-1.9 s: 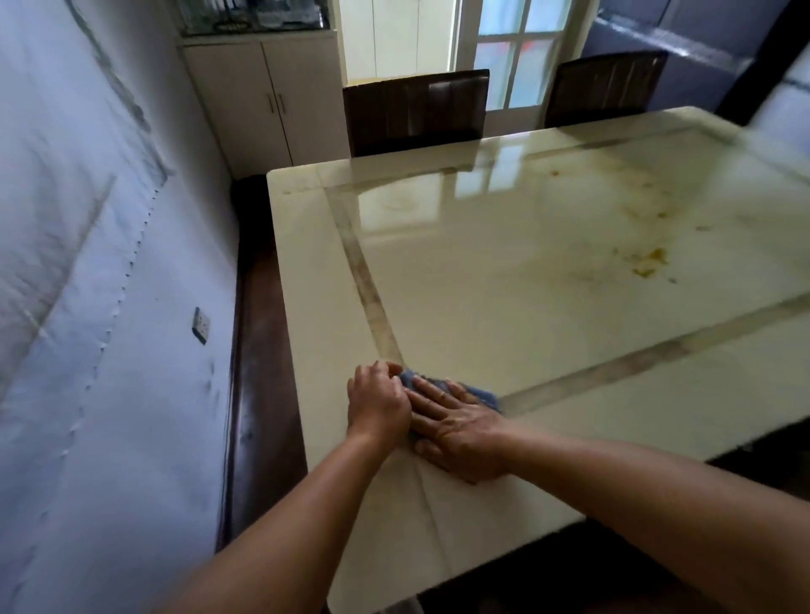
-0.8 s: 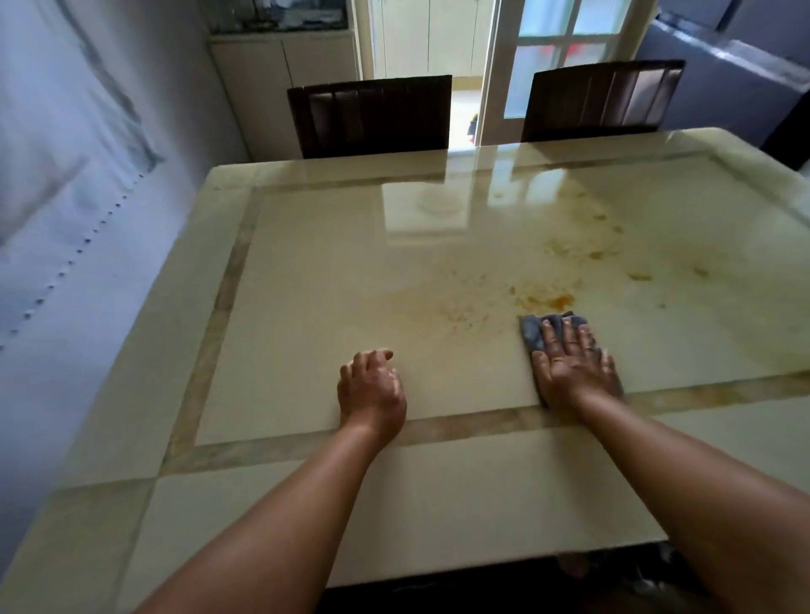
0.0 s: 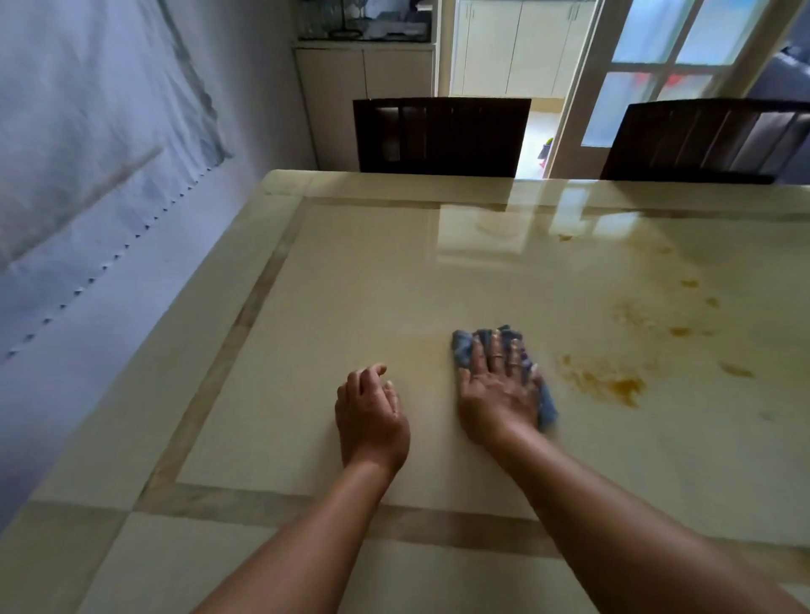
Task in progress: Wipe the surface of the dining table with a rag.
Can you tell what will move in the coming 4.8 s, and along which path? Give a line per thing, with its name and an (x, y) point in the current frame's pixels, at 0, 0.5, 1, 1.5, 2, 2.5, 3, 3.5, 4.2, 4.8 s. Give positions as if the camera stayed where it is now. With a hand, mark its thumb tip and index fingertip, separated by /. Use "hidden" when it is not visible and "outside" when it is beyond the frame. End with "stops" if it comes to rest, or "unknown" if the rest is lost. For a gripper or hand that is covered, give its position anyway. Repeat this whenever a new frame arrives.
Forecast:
blue-gray rag: (501, 368) (420, 309) (507, 291) (538, 317) (491, 421) (626, 430) (630, 495) (508, 435) (470, 445) (737, 343)
left hand: (383, 377)/(380, 370) (402, 345)/(379, 337) (402, 346)/(381, 339) (401, 350)/(384, 341) (416, 349)/(407, 357) (458, 403)/(450, 402) (519, 510)/(509, 497) (467, 435)/(453, 429) (481, 394)/(469, 395) (616, 382)/(600, 376)
right hand: (460, 364)/(474, 330) (399, 318)/(384, 292) (481, 292)/(477, 265) (520, 321)/(509, 293) (458, 448)/(442, 398) (584, 430)/(589, 385) (594, 508)/(583, 445) (468, 490)/(435, 433) (466, 508)/(438, 468) (704, 343)/(698, 314)

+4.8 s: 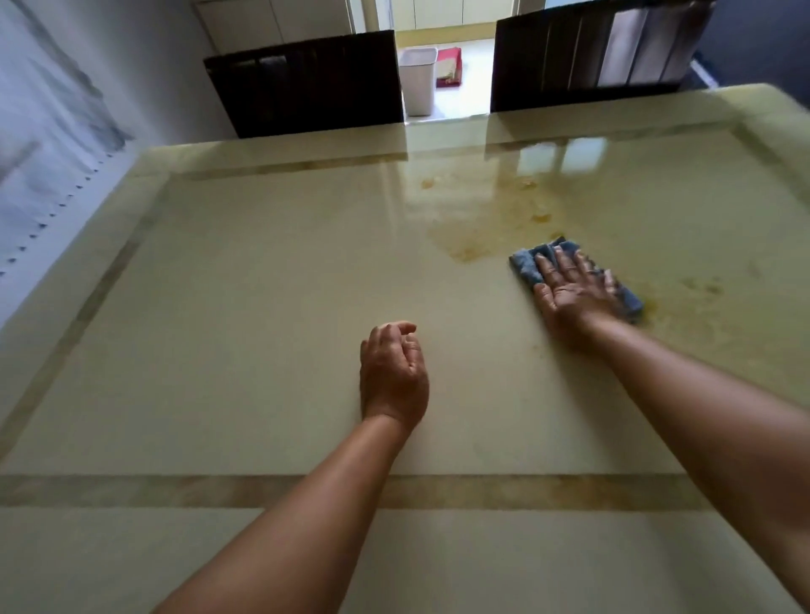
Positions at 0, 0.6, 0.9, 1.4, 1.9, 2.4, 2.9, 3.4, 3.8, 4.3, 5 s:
blue-gray rag: (571, 279) (506, 510) (597, 444) (736, 306) (561, 287) (459, 254) (452, 196) (484, 171) (406, 213) (357, 160) (494, 130)
left hand: (405, 337)/(411, 331) (436, 412)/(445, 399) (488, 428)/(493, 413) (503, 386)/(485, 365) (463, 327)/(450, 316) (405, 239)/(395, 228) (387, 202)/(380, 189) (388, 203)/(384, 194) (373, 206)/(371, 189) (343, 165)/(339, 155) (361, 172)/(360, 168)
right hand: (536, 283)/(540, 253) (479, 569)/(461, 522) (576, 469)/(564, 407) (704, 312)/(713, 279) (550, 296)/(538, 263) (428, 270)/(411, 249) (424, 199)/(427, 174) (460, 176)/(471, 155) (376, 238)/(375, 199) (338, 180)/(338, 151) (473, 133)/(486, 120)

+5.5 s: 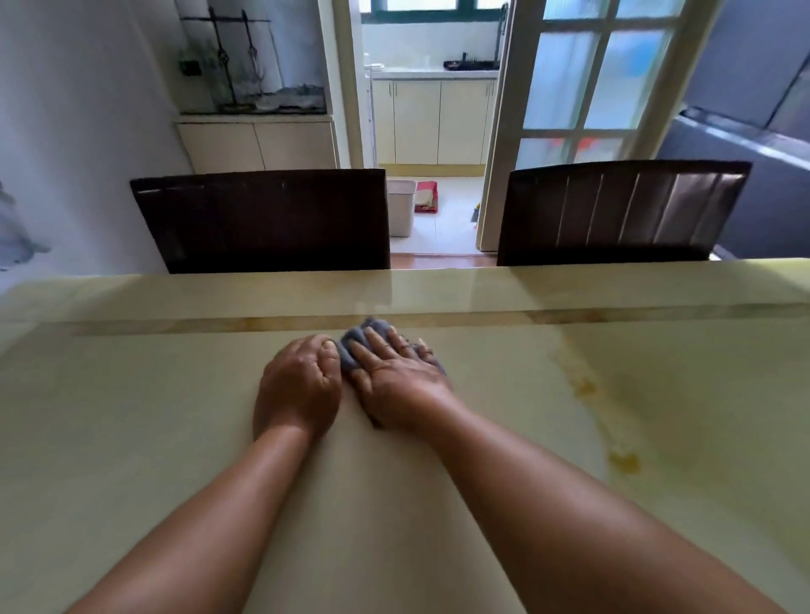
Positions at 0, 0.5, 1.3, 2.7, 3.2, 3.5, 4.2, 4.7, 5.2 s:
blue-gray rag: (385, 351) (492, 444) (284, 428) outside outside hidden hidden outside hidden
left hand: (329, 342)/(328, 341) (345, 351)/(339, 362) (338, 518)/(332, 502) outside unknown
right hand: (356, 369)/(352, 328) (448, 453)/(453, 394) (256, 461)/(240, 416) outside outside unknown

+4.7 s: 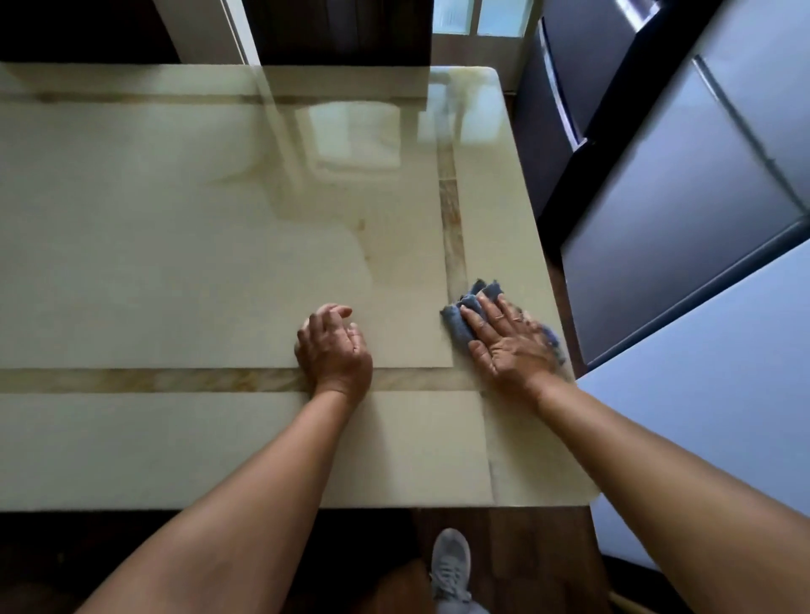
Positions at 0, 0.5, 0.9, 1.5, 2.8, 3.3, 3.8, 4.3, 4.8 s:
blue-gray rag: (496, 324) (428, 350) (465, 213) (356, 193) (227, 181) (352, 159) (277, 137) (307, 93) (387, 93)
left hand: (351, 328)/(348, 314) (349, 323)/(350, 314) (315, 283)/(321, 287) (264, 207)/(264, 219) (245, 221)/(239, 219) (251, 221)/(251, 220) (257, 159)/(255, 155) (276, 133)/(269, 118) (307, 129)/(296, 128)
right hand: (469, 341)/(462, 301) (410, 378)/(393, 341) (441, 218)/(442, 191) (341, 206)/(327, 189) (211, 191)/(193, 175) (323, 181)/(320, 155) (253, 154)/(246, 135) (282, 97)/(281, 84) (360, 97)/(366, 81)

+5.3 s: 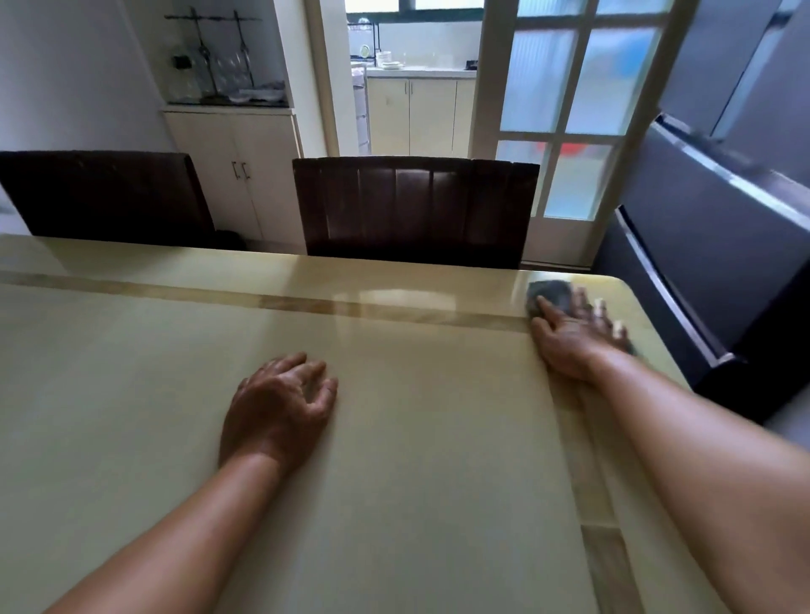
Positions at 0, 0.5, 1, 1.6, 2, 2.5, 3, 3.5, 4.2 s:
blue-gray rag: (570, 314) (433, 340) (618, 419) (547, 508) outside (259, 400) outside outside outside
left hand: (331, 376)/(321, 357) (331, 375)/(320, 358) (335, 378)/(332, 374) outside/(327, 557) outside outside/(197, 611) outside outside outside
right hand: (532, 318)/(537, 294) (394, 352)/(398, 322) (575, 421)/(581, 380) (494, 547)/(489, 472) outside (218, 427)/(216, 388) outside outside outside

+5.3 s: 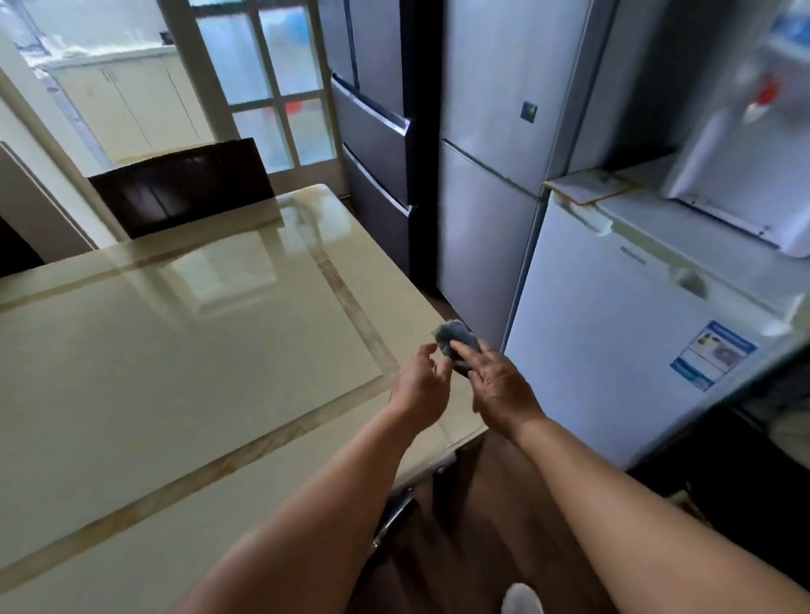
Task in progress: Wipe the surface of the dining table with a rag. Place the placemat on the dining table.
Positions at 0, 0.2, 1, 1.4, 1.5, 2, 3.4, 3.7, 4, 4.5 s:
blue-gray rag: (458, 344) (512, 343) outside outside outside outside outside stops
left hand: (448, 357)/(443, 346) (530, 347)/(501, 316) outside outside outside outside unknown
right hand: (470, 365)/(452, 335) (522, 363)/(525, 316) outside outside outside outside unknown

